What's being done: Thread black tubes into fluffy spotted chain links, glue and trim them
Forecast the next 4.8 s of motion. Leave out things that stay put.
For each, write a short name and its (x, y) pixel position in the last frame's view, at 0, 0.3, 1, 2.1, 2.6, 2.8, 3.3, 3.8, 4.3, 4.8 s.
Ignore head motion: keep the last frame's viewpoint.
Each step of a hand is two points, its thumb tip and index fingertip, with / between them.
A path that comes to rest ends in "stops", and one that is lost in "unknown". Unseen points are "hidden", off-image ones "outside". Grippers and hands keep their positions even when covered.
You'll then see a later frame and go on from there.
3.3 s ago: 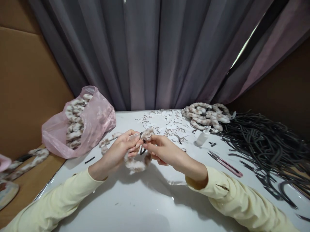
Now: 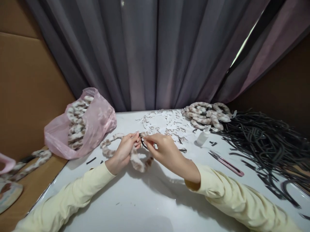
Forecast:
fluffy spotted ring: (142, 155) (141, 152) (141, 144) (150, 154) (147, 159) (145, 158) (141, 148) (143, 144) (140, 159) (143, 152)
thin black tube: (143, 142) (144, 142) (149, 157) (156, 153) (149, 140) (147, 138) (141, 139) (153, 153) (146, 144) (146, 145)
left hand: (145, 132)/(138, 140) (143, 131)/(138, 139) (136, 138)/(141, 142) (143, 154)/(156, 152) (140, 154)/(146, 153) (141, 138)/(139, 142) (141, 130)/(138, 136) (143, 140)/(144, 144) (147, 139)/(146, 143) (146, 140)/(146, 137)
right hand: (147, 141)/(142, 143) (141, 148)/(137, 141) (144, 148)/(148, 158) (154, 146)/(148, 151) (159, 133)/(152, 134) (159, 140)/(154, 145) (140, 144)/(136, 140) (148, 147)/(149, 153) (158, 141)/(148, 144) (153, 139)/(142, 145)

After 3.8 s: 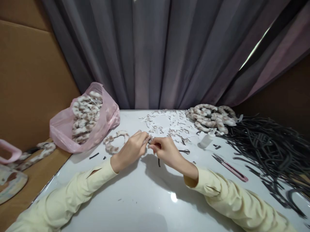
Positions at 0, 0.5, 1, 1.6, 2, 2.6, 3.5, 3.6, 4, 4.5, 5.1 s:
fluffy spotted ring: (147, 143) (144, 158) (147, 150) (145, 148) (143, 147) (145, 148) (147, 146) (147, 145) (146, 144) (146, 149) (148, 156)
thin black tube: (157, 152) (150, 143) (151, 143) (150, 138) (144, 137) (146, 136) (150, 139) (149, 139) (148, 141) (150, 142) (152, 143)
left hand: (147, 139)/(149, 143) (152, 138)/(150, 142) (151, 138)/(152, 136) (148, 135)/(148, 137) (145, 129)/(142, 134) (147, 131)/(144, 135) (147, 135)/(147, 134) (144, 138)/(148, 133) (142, 141)/(150, 137) (145, 138)/(150, 138) (150, 141)/(149, 145)
right hand: (152, 146)/(153, 153) (163, 140)/(152, 143) (158, 139)/(147, 143) (155, 134)/(149, 126) (145, 148)/(143, 134) (145, 142)/(142, 146) (146, 143)/(149, 152) (147, 142)/(149, 153) (150, 146)/(153, 154) (157, 147)/(153, 151) (158, 140)/(153, 146)

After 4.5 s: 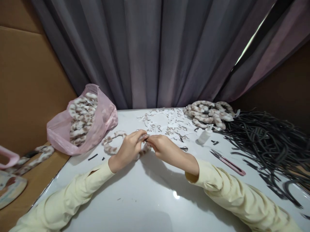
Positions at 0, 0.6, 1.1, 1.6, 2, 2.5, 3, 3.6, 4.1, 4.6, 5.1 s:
fluffy spotted ring: (144, 148) (145, 155) (144, 150) (145, 154) (142, 147) (144, 151) (144, 148) (145, 144) (144, 153) (146, 153) (142, 143)
thin black tube: (147, 141) (150, 142) (148, 138) (144, 141) (142, 138) (144, 136) (147, 139) (147, 141) (149, 142) (150, 136) (142, 128)
left hand: (142, 138)/(148, 137) (147, 140)/(146, 144) (144, 136)/(145, 138) (146, 131)/(142, 138) (143, 131)/(138, 137) (144, 131)/(140, 139) (146, 133)/(143, 137) (142, 143)/(146, 142) (147, 138)/(147, 142) (149, 135)/(144, 140) (145, 131)/(139, 134)
right hand: (155, 145)/(151, 149) (155, 138)/(150, 144) (152, 130)/(148, 131) (149, 141)/(144, 136) (149, 143)/(143, 139) (142, 143)/(140, 146) (143, 144)/(144, 142) (151, 150)/(153, 154) (158, 141)/(152, 143) (158, 134)/(148, 132) (143, 140)/(141, 136)

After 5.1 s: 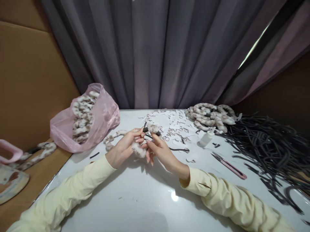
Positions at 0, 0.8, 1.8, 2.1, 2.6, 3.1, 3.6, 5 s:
fluffy spotted ring: (145, 142) (147, 142) (147, 146) (145, 149) (146, 151) (148, 152) (155, 161) (157, 165)
thin black tube: (145, 128) (150, 133) (150, 134) (149, 138) (151, 139) (152, 142) (162, 152) (164, 162)
left hand: (147, 131)/(141, 134) (149, 130)/(144, 134) (146, 136)/(149, 135) (149, 135)/(150, 135) (149, 137)/(149, 135) (143, 146)/(151, 138) (164, 153)/(163, 158) (163, 162)/(157, 172)
right hand: (146, 140)/(143, 136) (148, 136)/(151, 148) (154, 140)/(147, 139) (158, 145)/(148, 141) (158, 142)/(150, 142) (152, 137)/(152, 145) (171, 157)/(161, 150) (167, 162)/(163, 162)

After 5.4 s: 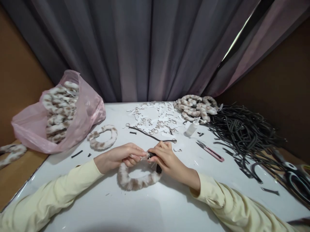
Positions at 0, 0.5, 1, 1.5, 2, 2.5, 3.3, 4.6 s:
fluffy spotted ring: (139, 172) (140, 174) (142, 174) (141, 171) (141, 172) (141, 170) (139, 168) (131, 140)
thin black tube: (152, 155) (150, 157) (149, 155) (149, 152) (154, 151) (154, 153) (184, 140) (161, 147)
left hand: (149, 154)/(138, 157) (145, 154)/(139, 157) (145, 154)/(144, 163) (145, 150)/(143, 157) (147, 151)/(144, 157) (147, 148)/(143, 153) (145, 144)/(150, 151) (141, 128)/(135, 134)
right hand: (150, 156)/(147, 155) (149, 160)/(145, 155) (150, 155)/(147, 155) (156, 153)/(157, 133) (157, 155)/(151, 141) (158, 157)/(150, 152) (181, 131)/(176, 129) (151, 135)/(150, 138)

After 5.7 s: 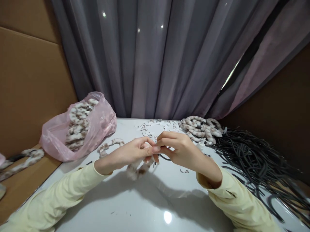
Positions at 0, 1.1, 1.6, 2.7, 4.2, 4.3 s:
fluffy spotted ring: (142, 162) (146, 155) (151, 167) (150, 162) (149, 151) (148, 151)
thin black tube: (164, 156) (168, 154) (178, 169) (172, 154) (151, 150) (150, 147)
left hand: (160, 147)/(156, 151) (157, 149)/(153, 154) (159, 145)/(153, 149) (159, 150)/(154, 150) (149, 141)/(146, 142) unknown
right hand: (157, 145)/(157, 152) (172, 140)/(165, 148) (166, 142)/(157, 148) (165, 143)/(159, 149) (156, 146)/(146, 139) (153, 144)/(145, 135)

